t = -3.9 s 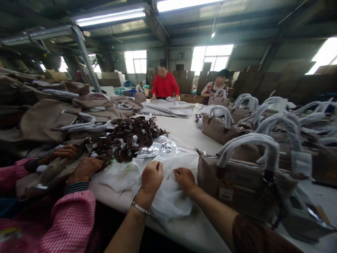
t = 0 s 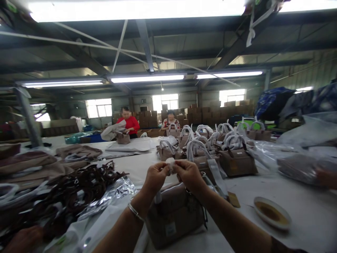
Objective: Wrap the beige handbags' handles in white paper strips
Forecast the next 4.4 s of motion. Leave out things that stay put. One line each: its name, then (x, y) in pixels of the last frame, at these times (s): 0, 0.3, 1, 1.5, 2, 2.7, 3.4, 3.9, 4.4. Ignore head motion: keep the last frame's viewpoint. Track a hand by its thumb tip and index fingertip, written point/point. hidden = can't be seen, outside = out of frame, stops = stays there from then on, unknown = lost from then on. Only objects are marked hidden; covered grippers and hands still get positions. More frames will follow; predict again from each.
beige handbag with dark charm: (174, 214) (173, 215) (172, 213) (174, 212) (173, 208) (169, 207) (169, 205) (170, 203) (172, 202)
white serrated tie strip: (171, 165) (170, 166) (171, 168) (170, 155) stops
left hand: (171, 166)/(172, 169) (170, 167)/(172, 167) (170, 168)/(174, 168) (174, 166)/(174, 162) (161, 181)/(159, 167) (161, 218)/(160, 205) (197, 197)/(197, 199) (197, 198)/(195, 199) (197, 198)/(195, 201)
right hand: (173, 165)/(170, 164) (171, 167)/(169, 160) (171, 162)/(171, 163) (170, 147)/(170, 151) unknown

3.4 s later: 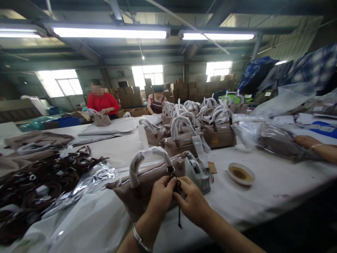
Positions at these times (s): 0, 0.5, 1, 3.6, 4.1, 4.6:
beige handbag with dark charm: (149, 188) (151, 186) (153, 184) hidden hidden (150, 179)
white wrapping paper sheet: hidden hidden hidden outside outside (297, 229)
right hand: (177, 190)/(172, 184) (183, 169)/(178, 170) (176, 187)/(173, 192) outside outside (293, 215)/(289, 213)

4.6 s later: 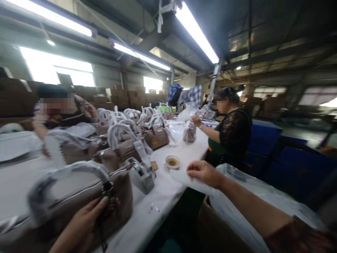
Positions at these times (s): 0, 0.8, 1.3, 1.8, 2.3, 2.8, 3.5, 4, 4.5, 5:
beige handbag with dark charm: (74, 211) (72, 228) (76, 221) (82, 222) (81, 223) (69, 233) (69, 225) (66, 229) (71, 229) (70, 235)
white wrapping paper sheet: (191, 180) (134, 222) (129, 229) (117, 242) (107, 224) (96, 240) outside (108, 246) (106, 222) (108, 241)
left hand: (114, 198)/(114, 199) (112, 202)/(113, 201) (105, 208)/(106, 213) (102, 212)/(101, 219) (94, 226)/(97, 219) (86, 240)/(94, 231) outside/(62, 242) (100, 223)/(110, 222) (106, 225)/(110, 225) (106, 224)/(112, 223)
right hand: (188, 173)/(188, 174) (139, 185)/(134, 185) (129, 207)/(126, 207) (117, 213)/(112, 212) (111, 211)/(100, 219) (102, 220)/(93, 229) (92, 229)/(94, 221) (94, 224)/(95, 228) unknown

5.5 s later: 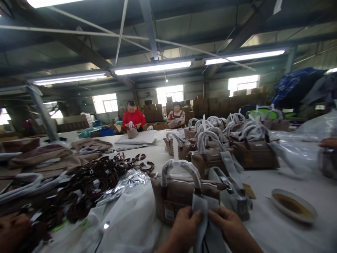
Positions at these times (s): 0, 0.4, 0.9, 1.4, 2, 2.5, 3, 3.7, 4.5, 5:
white wrapping paper sheet: (205, 221) (212, 245) (207, 244) (208, 242) (202, 231) (200, 228) (200, 224) (201, 232) (199, 237) (201, 239)
left hand: (204, 210)/(206, 215) (205, 208)/(205, 212) (203, 206)/(204, 214) (205, 207)/(206, 213) (202, 203)/(203, 215) (204, 210)/(205, 216) (204, 208)/(203, 215) (204, 206)/(205, 214) (201, 208)/(203, 215) (202, 209)/(204, 215)
right hand: (207, 211)/(202, 212) (205, 210)/(208, 215) (208, 214)/(208, 218) (208, 225)/(202, 223) (207, 205)/(206, 213) (207, 200)/(209, 213) (237, 188)/(238, 192) (247, 214)/(249, 222) (200, 202)/(202, 211) (196, 200)/(205, 210)

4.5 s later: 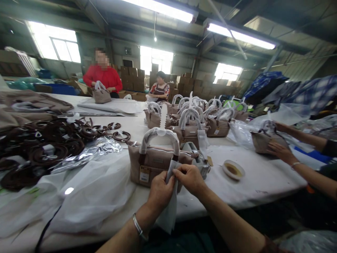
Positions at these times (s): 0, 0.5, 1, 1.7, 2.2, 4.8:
left hand: (175, 175)/(175, 180) (175, 175)/(176, 179) (176, 176)/(176, 181) (179, 174)/(179, 178) (176, 198)/(177, 199) unknown
right hand: (175, 170)/(175, 177) (171, 168)/(178, 176) (175, 172)/(180, 179) (179, 171)/(181, 178) (182, 176)/(181, 185) (209, 168)/(206, 172)

